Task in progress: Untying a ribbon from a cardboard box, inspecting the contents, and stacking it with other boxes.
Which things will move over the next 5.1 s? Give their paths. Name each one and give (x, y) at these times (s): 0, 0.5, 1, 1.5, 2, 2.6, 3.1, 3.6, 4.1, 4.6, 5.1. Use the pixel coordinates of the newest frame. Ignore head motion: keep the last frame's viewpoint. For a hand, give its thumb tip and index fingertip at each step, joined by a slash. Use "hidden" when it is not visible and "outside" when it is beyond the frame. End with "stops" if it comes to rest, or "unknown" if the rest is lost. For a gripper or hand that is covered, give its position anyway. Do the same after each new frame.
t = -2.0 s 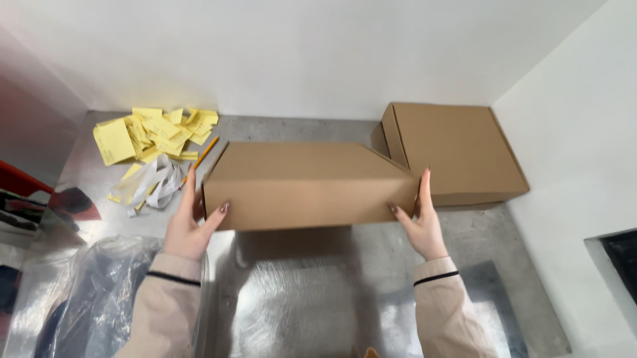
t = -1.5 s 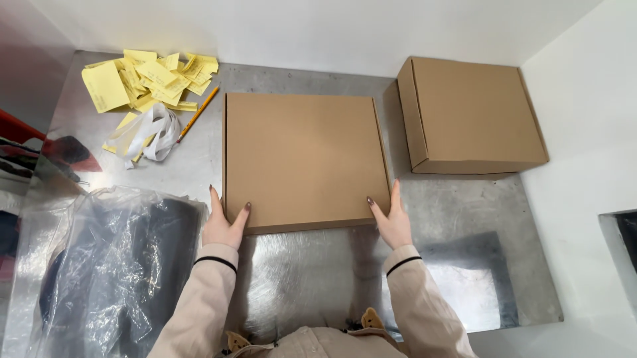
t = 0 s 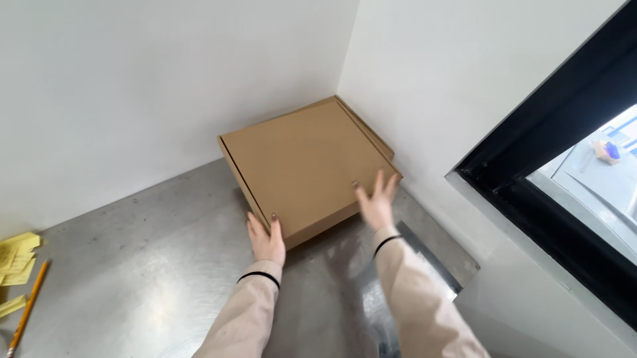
plain brown cardboard box: (309, 169) (324, 146) (323, 134) (332, 132) stops
left hand: (272, 215)/(248, 212) (302, 180)/(276, 176) (303, 168)/(283, 167) (273, 224)/(256, 225) (178, 317)/(145, 318) outside outside outside outside outside outside
right hand: (357, 188)/(380, 171) (327, 178)/(353, 164) (327, 159)/(351, 147) (315, 196)/(337, 175) (212, 276)/(226, 239) outside/(201, 341) outside outside outside unknown

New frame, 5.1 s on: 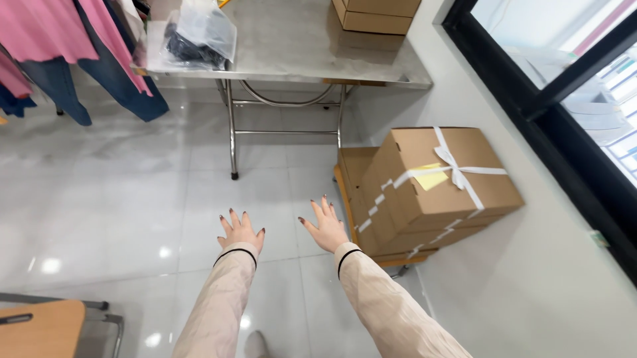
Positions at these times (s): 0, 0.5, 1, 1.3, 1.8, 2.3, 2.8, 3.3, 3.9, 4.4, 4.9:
cardboard box with white ribbon and yellow note: (453, 174) (453, 174) (453, 174) (453, 174) (453, 174) (453, 174) (453, 174) (453, 174) (447, 173) (449, 185) (441, 188)
left hand: (261, 230)/(244, 215) (304, 301)/(284, 283) (319, 343)/(295, 321) outside/(312, 338) outside (457, 355)/(429, 334) (471, 267)/(444, 249) (460, 208)/(440, 193) (452, 199)/(431, 184) (450, 211)/(426, 196) (425, 209)/(397, 211)
right hand: (301, 220)/(312, 204) (362, 298)/(367, 274) (386, 357)/(391, 325) outside/(413, 354) outside outside/(561, 329) (559, 264)/(565, 245) (513, 195)/(518, 180) (501, 183)/(506, 169) (504, 200)/(510, 184) (513, 192)/(524, 181)

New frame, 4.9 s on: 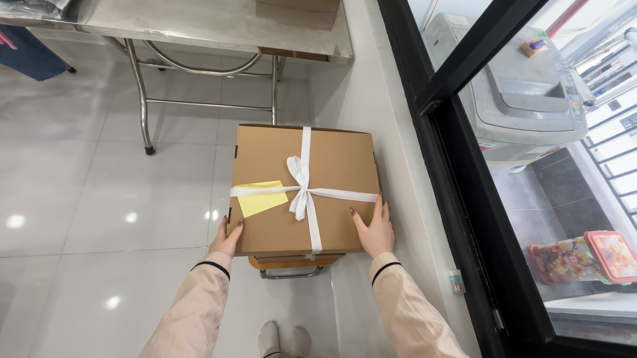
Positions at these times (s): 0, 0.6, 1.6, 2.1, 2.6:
cardboard box with white ribbon and yellow note: (305, 191) (291, 226) outside outside outside
left hand: (246, 221)/(228, 218) (227, 276)/(201, 256) outside outside outside
right hand: (351, 211)/(380, 195) (344, 247)/(372, 229) outside outside outside

